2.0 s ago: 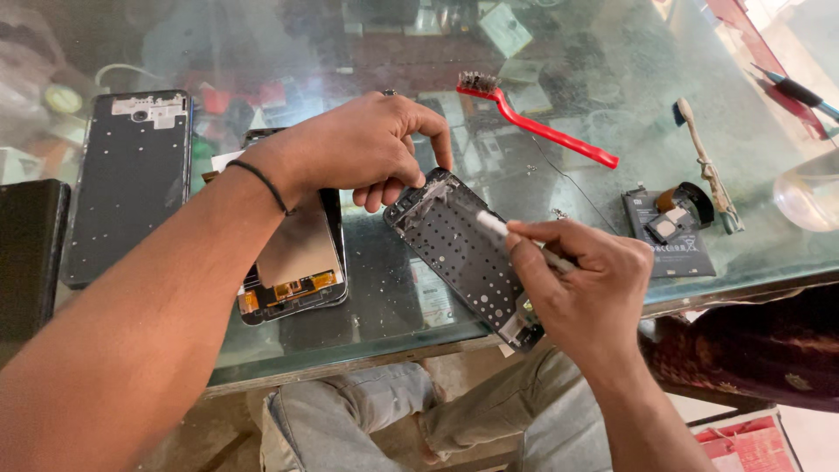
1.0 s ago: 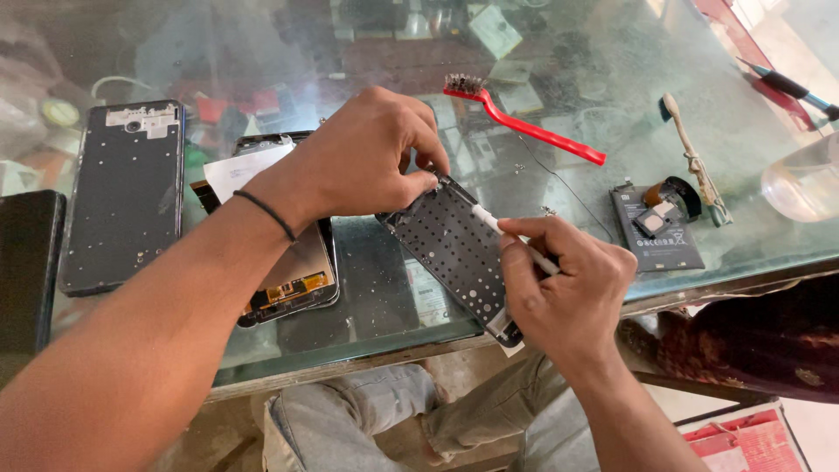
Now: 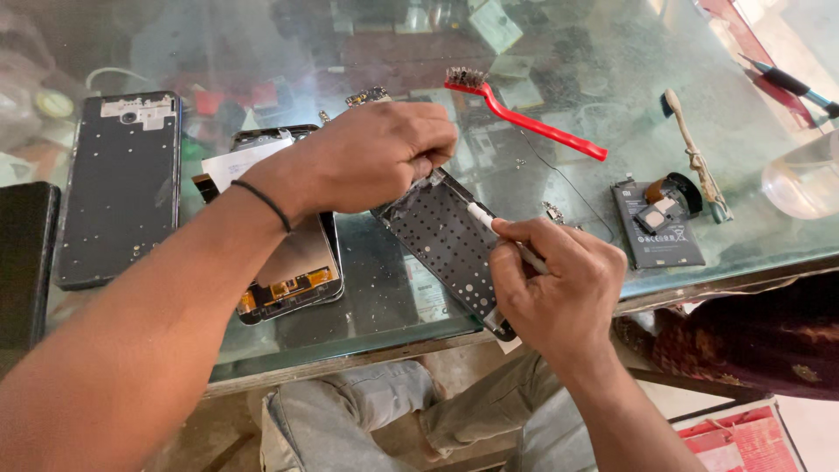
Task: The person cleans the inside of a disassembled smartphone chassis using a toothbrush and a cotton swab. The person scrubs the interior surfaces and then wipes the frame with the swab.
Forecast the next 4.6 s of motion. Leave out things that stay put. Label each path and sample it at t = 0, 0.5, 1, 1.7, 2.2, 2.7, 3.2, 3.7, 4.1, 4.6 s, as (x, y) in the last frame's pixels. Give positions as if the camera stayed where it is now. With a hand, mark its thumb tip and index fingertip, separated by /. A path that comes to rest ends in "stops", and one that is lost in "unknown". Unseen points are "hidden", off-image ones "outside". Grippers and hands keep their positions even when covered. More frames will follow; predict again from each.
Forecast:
white-handled screwdriver: (494, 226) (488, 221) (469, 237) (460, 229) (447, 241) (460, 246) (466, 238) (458, 235) (453, 255) (474, 241)
left hand: (426, 167)/(422, 163) (406, 184)/(435, 168) (402, 182)/(439, 171) (404, 181)/(444, 164) (401, 177)/(446, 164) (399, 174)/(442, 163) (401, 177)/(443, 163) (402, 175)/(444, 163) (402, 177)/(445, 163) (385, 218)/(405, 201)
right hand: (509, 239)/(504, 222) (501, 234)/(496, 218) (484, 244)/(469, 228) (466, 246)/(457, 223) (461, 255)/(449, 230) (473, 255)/(464, 232) (479, 247)/(472, 227) (469, 241)/(461, 220) (457, 268)/(448, 243) (487, 249)/(477, 230)

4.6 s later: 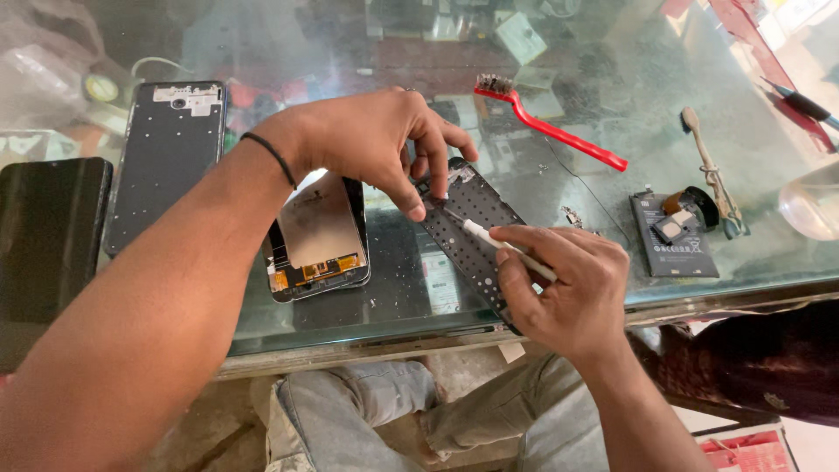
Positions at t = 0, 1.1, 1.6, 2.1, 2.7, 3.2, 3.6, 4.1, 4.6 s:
black perforated phone chassis: (478, 244) (476, 242) (475, 241) (476, 245) (485, 237) (556, 237) (567, 272) (523, 257) (506, 253)
white-handled screwdriver: (496, 241) (491, 243) (491, 242) (533, 175) (567, 194) (658, 159) (655, 197) (581, 227) (538, 244)
left hand: (409, 215)/(429, 200) (452, 177)/(446, 178) (422, 189)/(460, 168) (454, 133)/(449, 147) (440, 135)/(434, 125) (415, 269)/(408, 213) (440, 304)/(403, 234) (469, 358)/(470, 310) (463, 227)/(461, 205)
right hand: (508, 249)/(500, 230) (507, 256)/(496, 234) (507, 253)/(499, 236) (550, 199)/(541, 164) (486, 290)/(585, 180) (580, 270)/(658, 155) (597, 288)/(664, 216) (562, 275)/(597, 238) (550, 255)/(556, 247)

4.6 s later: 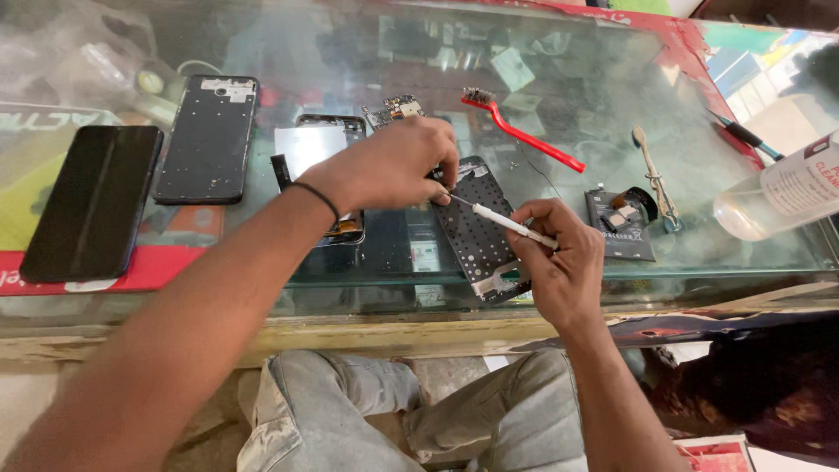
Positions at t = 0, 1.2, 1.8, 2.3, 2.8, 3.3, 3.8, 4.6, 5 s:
black perforated phone chassis: (480, 229) (458, 232) (448, 239) (468, 222) (465, 223) (466, 220) (466, 222) (471, 219) (463, 220)
white-handled screwdriver: (503, 220) (547, 163) (531, 163) (517, 198) (481, 214) (480, 208) (483, 216) (477, 222) (471, 219)
left hand: (446, 206)/(446, 189) (424, 174)/(445, 163) (422, 168)/(435, 168) (420, 161)/(436, 168) (427, 168)/(443, 160) (429, 168)/(444, 159) stops
right hand: (513, 230)/(518, 223) (555, 192)/(554, 161) (522, 190)/(524, 168) (527, 195)/(526, 182) (484, 223)/(489, 206) (483, 219)/(486, 205) (489, 231)/(485, 212) (476, 230)/(474, 216) (477, 229)/(479, 212)

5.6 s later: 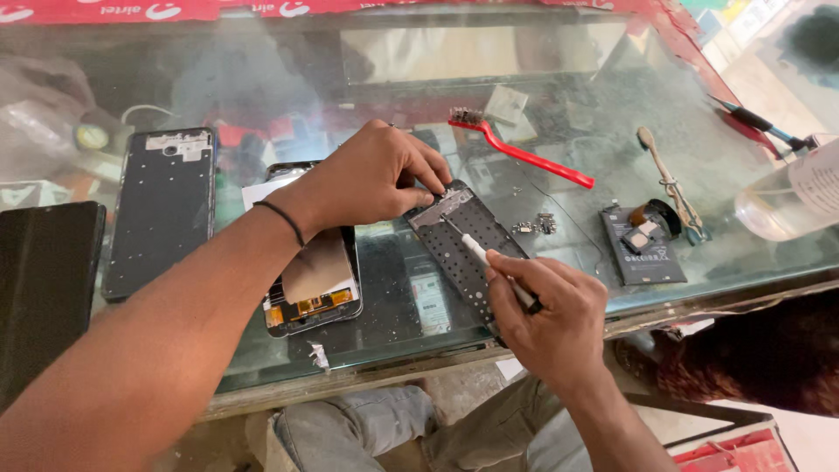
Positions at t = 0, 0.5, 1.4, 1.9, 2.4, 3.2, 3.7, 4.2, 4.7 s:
right hand: (498, 270)/(499, 252) (502, 269)/(502, 250) (489, 268)/(487, 244) (496, 260)/(494, 243) (496, 259)/(494, 240) (497, 254)/(495, 232) (501, 249)/(498, 230) (484, 281)/(479, 264) (490, 268)/(489, 247)

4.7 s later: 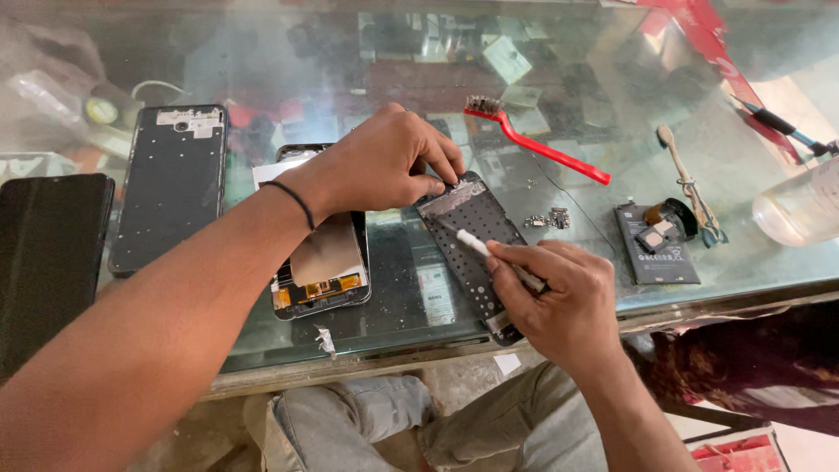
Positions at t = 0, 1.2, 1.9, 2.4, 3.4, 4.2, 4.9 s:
right hand: (494, 262)/(493, 240) (508, 260)/(505, 242) (503, 276)/(494, 259) (494, 265)/(496, 246) (496, 272)/(495, 252) (504, 266)/(502, 250) (494, 265)/(496, 244)

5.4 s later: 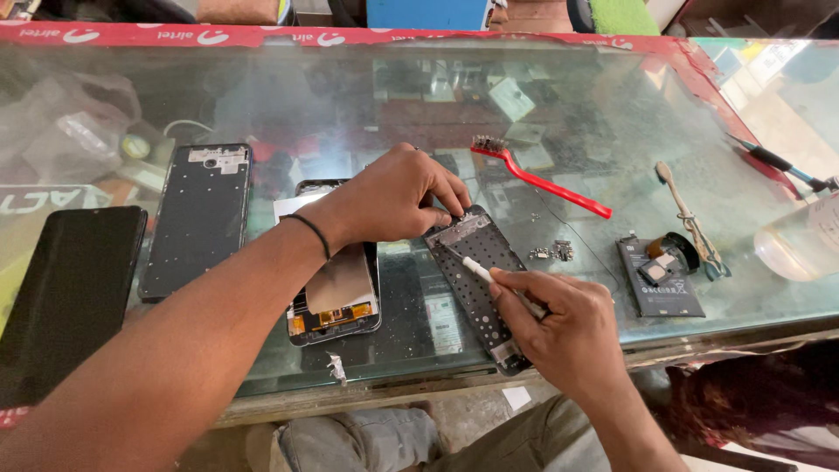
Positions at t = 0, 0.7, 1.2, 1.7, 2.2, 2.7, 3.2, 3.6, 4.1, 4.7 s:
white-handled screwdriver: (492, 278) (500, 276) (490, 290) (489, 282) (500, 289) (508, 279) (503, 277) (494, 290) (501, 276) (507, 260)
right hand: (503, 289)/(504, 271) (510, 281)/(510, 268) (501, 302)/(497, 282) (497, 292)/(498, 275) (504, 293)/(502, 279) (522, 284)/(522, 271) (515, 284)/(516, 268) (494, 297)/(493, 285) (510, 282)/(509, 267) (511, 267)/(512, 254)

